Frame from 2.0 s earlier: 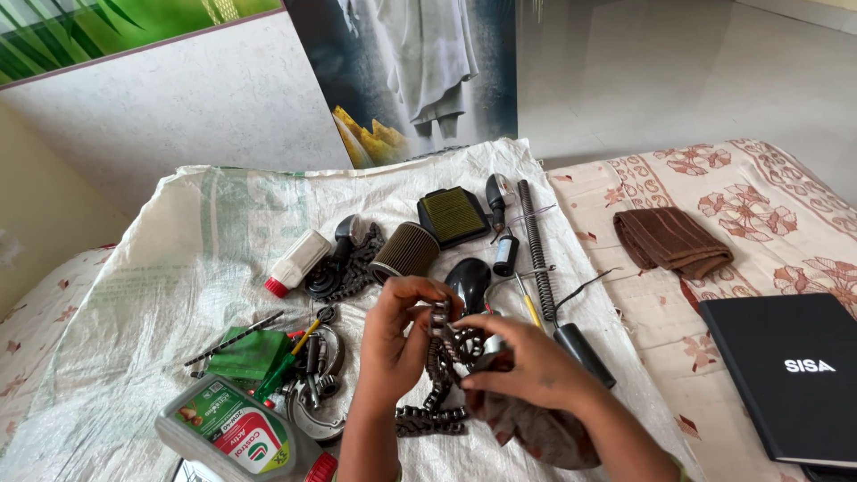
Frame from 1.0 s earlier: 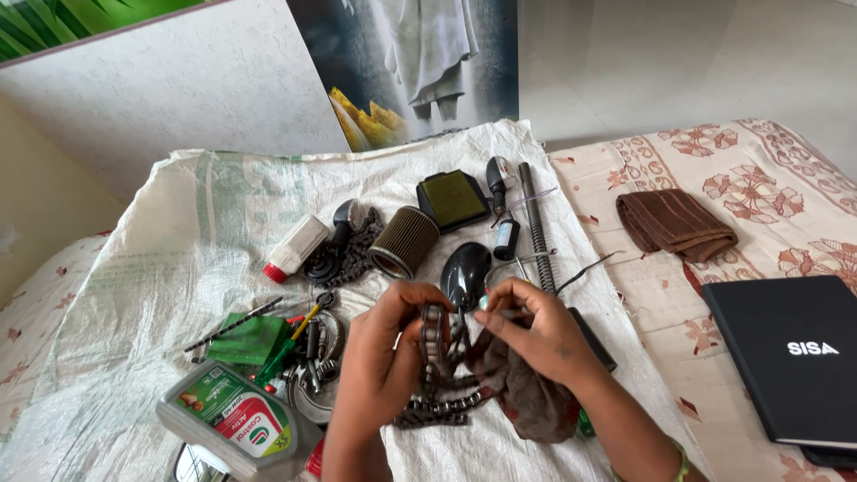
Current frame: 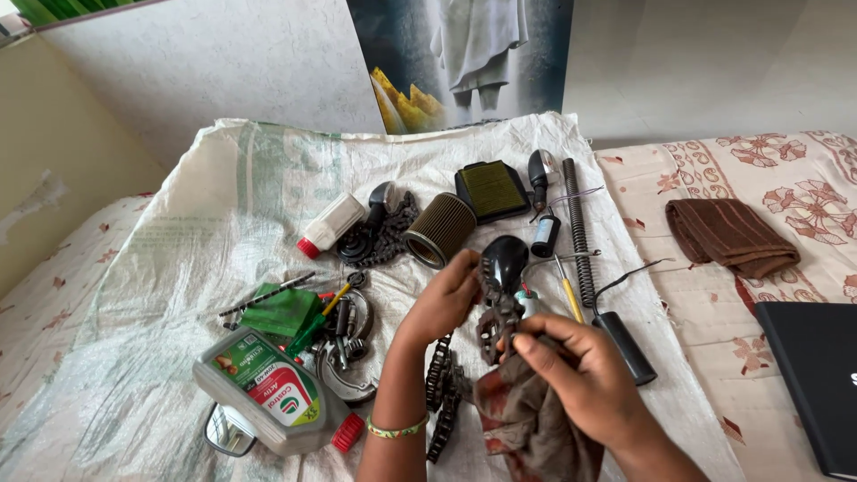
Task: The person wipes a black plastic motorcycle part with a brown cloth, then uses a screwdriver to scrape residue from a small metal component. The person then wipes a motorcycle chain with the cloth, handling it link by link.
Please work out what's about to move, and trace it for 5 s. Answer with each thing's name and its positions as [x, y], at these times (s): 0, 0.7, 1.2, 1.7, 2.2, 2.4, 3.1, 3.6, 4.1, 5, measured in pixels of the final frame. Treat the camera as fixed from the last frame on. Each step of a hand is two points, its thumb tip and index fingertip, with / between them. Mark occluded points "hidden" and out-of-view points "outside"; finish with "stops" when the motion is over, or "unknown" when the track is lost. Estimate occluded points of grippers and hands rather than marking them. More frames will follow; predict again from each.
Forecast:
long dark motorcycle chain: [462, 355] [452, 359] [470, 369] [511, 387] [497, 395] [494, 395] [501, 393] [515, 389] [546, 420] [578, 420]
grey-brown rag with red patches: [533, 422] [543, 391] [582, 429] [643, 415] [637, 387] [614, 366] [578, 366] [578, 308] [555, 323] [574, 270]
left hand: [477, 271]/[482, 267] [488, 279]/[486, 280] [467, 250]/[452, 238] [501, 308]/[498, 274] [413, 357]/[405, 343] [423, 353]/[415, 346] [461, 350]/[455, 341] [486, 327]/[479, 309] [577, 318]/[573, 291] [564, 282]/[550, 258]
right hand: [524, 344]/[508, 343] [542, 332]/[524, 330] [516, 371]/[511, 356] [580, 342]/[586, 338] [595, 307]/[608, 299] [613, 271]/[629, 277] [576, 359]/[556, 309] [584, 298]/[580, 262] [562, 364]/[536, 310] [590, 287]/[575, 252]

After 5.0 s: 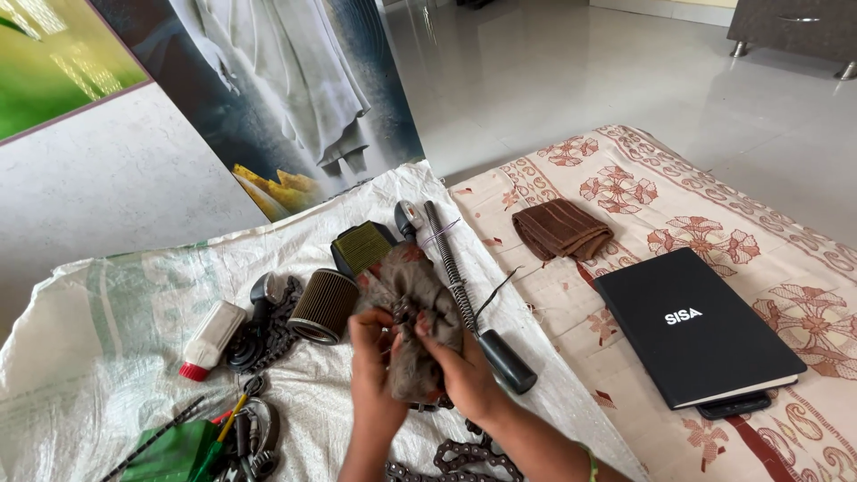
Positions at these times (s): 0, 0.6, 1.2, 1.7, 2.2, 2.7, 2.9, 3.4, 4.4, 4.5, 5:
long dark motorcycle chain: [453, 458] [459, 450] [441, 452] [425, 480] [344, 417] [329, 440] [300, 445] [412, 471] [338, 385] [315, 400] [340, 415]
grey-brown rag with red patches: [412, 319] [460, 297] [415, 358] [418, 362] [407, 439] [426, 475] [428, 465] [428, 340] [411, 437] [412, 446] [414, 358]
left hand: [408, 333]/[389, 315] [413, 339]/[412, 344] [403, 346]/[418, 340] [388, 358]/[385, 344] [288, 348]/[292, 341] [207, 353]/[213, 343] [77, 441]/[91, 418] [365, 339]/[371, 335] [263, 350]/[255, 333] [222, 366]/[213, 353] [317, 372]/[329, 337]
right hand: [425, 331]/[414, 300] [460, 297]/[476, 264] [408, 349]/[405, 322] [426, 333]/[406, 324] [387, 414]/[371, 393] [400, 481]/[382, 459] [414, 475]/[392, 441] [432, 345]/[437, 301] [405, 445]/[386, 409] [413, 457]/[392, 424] [416, 370]/[419, 317]

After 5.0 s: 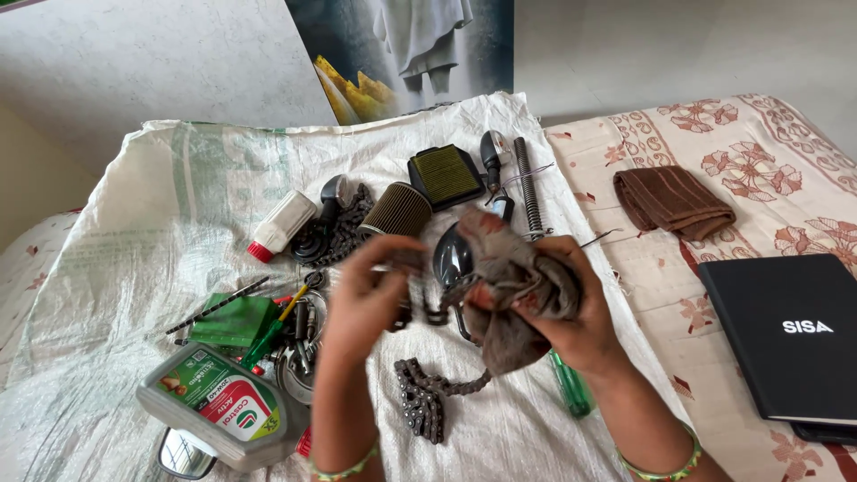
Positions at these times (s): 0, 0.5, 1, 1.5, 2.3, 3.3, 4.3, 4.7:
long dark motorcycle chain: [422, 328] [482, 371] [438, 378] [430, 279] [335, 266] [238, 305] [507, 338] [476, 320]
grey-brown rag with red patches: [512, 292] [580, 274] [501, 293] [485, 302] [565, 256] [463, 353] [492, 261] [514, 252]
left hand: [403, 279]/[421, 248] [518, 312]/[507, 286] [452, 271]/[442, 256] [454, 278]/[442, 253] [282, 258]/[253, 257] [142, 303]/[128, 305] [488, 332]/[493, 299] [461, 319]/[455, 291]
right hand: [512, 305]/[527, 251] [594, 281]/[579, 266] [492, 295]/[499, 257] [492, 314]/[489, 257] [551, 310]/[554, 260] [491, 373]/[488, 353] [496, 276]/[497, 221] [526, 268]/[524, 210]

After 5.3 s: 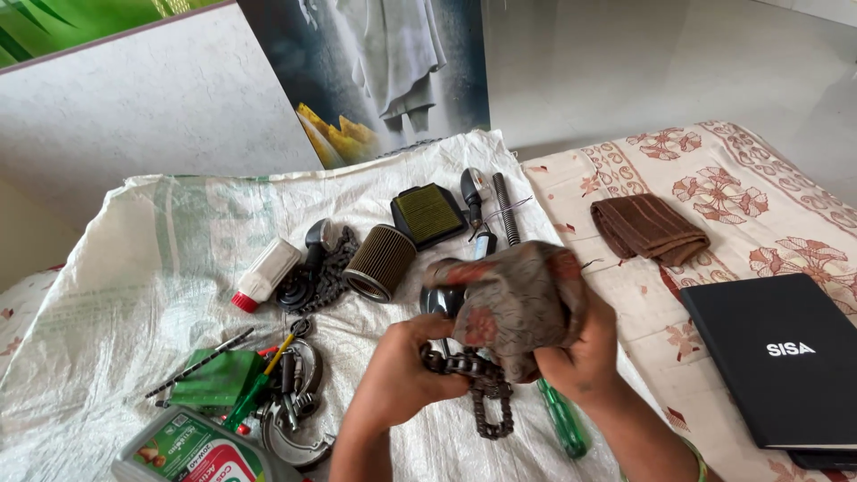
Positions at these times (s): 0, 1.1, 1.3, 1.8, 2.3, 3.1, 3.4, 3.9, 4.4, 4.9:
long dark motorcycle chain: [475, 375] [260, 315] [202, 333] [385, 336] [349, 337] [462, 391] [471, 392] [477, 395] [404, 401] [360, 391]
grey-brown rag with red patches: [520, 305] [453, 377] [487, 353] [444, 325] [459, 387] [477, 422] stops
left hand: [463, 386]/[465, 339] [190, 332]/[187, 331] [155, 350]/[132, 334] [376, 350]/[363, 305] [340, 348]/[326, 297] [439, 319]/[437, 284] [459, 318]/[465, 285] [493, 351]/[473, 288] [298, 299]/[274, 268] [147, 332]/[103, 306]
right hand: [525, 323]/[530, 279] [477, 399]/[475, 372] [491, 367]/[480, 339] [453, 391]/[434, 320] [490, 427]/[478, 374] [506, 382]/[490, 332] [475, 353]/[463, 325] [486, 309]/[479, 292] [488, 449]/[488, 418] [503, 426]/[452, 401]

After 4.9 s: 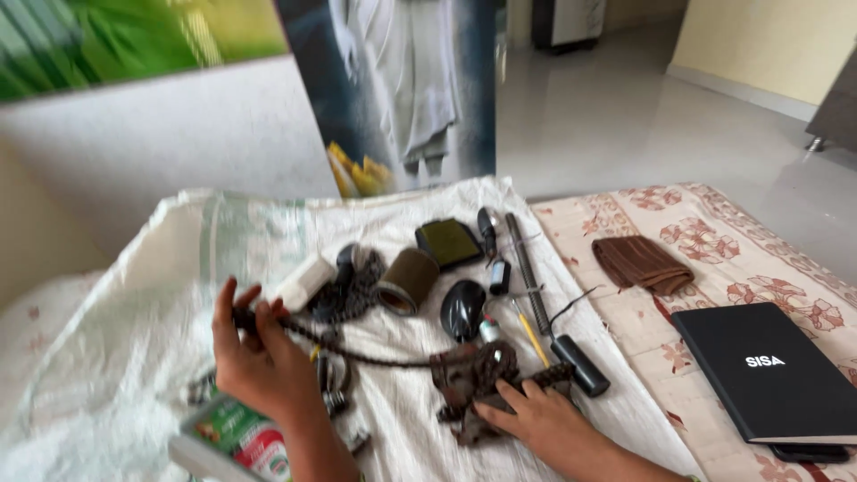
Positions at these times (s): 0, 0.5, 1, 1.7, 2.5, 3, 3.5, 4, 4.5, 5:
long dark motorcycle chain: [422, 367] [436, 390] [403, 398] [424, 383] [499, 337] [513, 342] [519, 345] [436, 384] [472, 428] [498, 420]
grey-brown rag with red patches: [479, 388] [558, 348] [506, 395] [530, 437] [557, 419] [557, 419] [557, 419] [527, 421] [470, 311] [378, 331]
left hand: [257, 306]/[230, 281] [265, 304]/[240, 282] [309, 297]/[289, 270] [376, 289]/[357, 280] [505, 308]/[482, 280] [538, 324]/[525, 293] [527, 319]/[521, 292] [385, 287]/[366, 268] [386, 290]/[366, 272] [464, 298]/[454, 270]
right hand: [528, 425]/[481, 404] [576, 323]/[558, 317] [541, 396]/[518, 349] [567, 423]/[532, 397] [513, 319]/[492, 275] [536, 308]/[529, 290] [530, 305]/[525, 293] [577, 474]/[520, 408] [514, 281]/[490, 252] [464, 263]/[439, 266]

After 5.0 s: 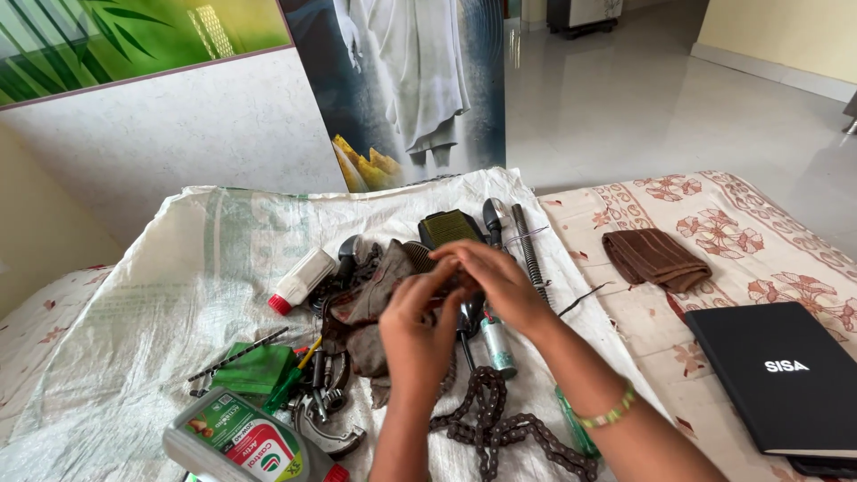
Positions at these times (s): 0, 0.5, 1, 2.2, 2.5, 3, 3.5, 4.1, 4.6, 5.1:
long dark motorcycle chain: [489, 422] [511, 415] [507, 405] [512, 412] [514, 412] [521, 414] [524, 414] [506, 405] [518, 410] [528, 409]
left hand: [458, 293]/[449, 264] [533, 315]/[514, 286] [514, 307]/[510, 292] [531, 318]/[515, 291] [517, 318]/[507, 280] [528, 326]/[527, 265] [526, 326]/[506, 264] [508, 321]/[502, 311] [511, 312]/[512, 311] [507, 309]/[506, 307]
right hand: [461, 257]/[436, 259] [536, 311]/[528, 296] [527, 313]/[532, 302] [533, 320]/[538, 309] [532, 322]/[526, 307] [535, 317]/[534, 295] [525, 322]/[519, 301] [526, 317]/[535, 309] [539, 331]/[548, 319] [523, 333]/[547, 325]

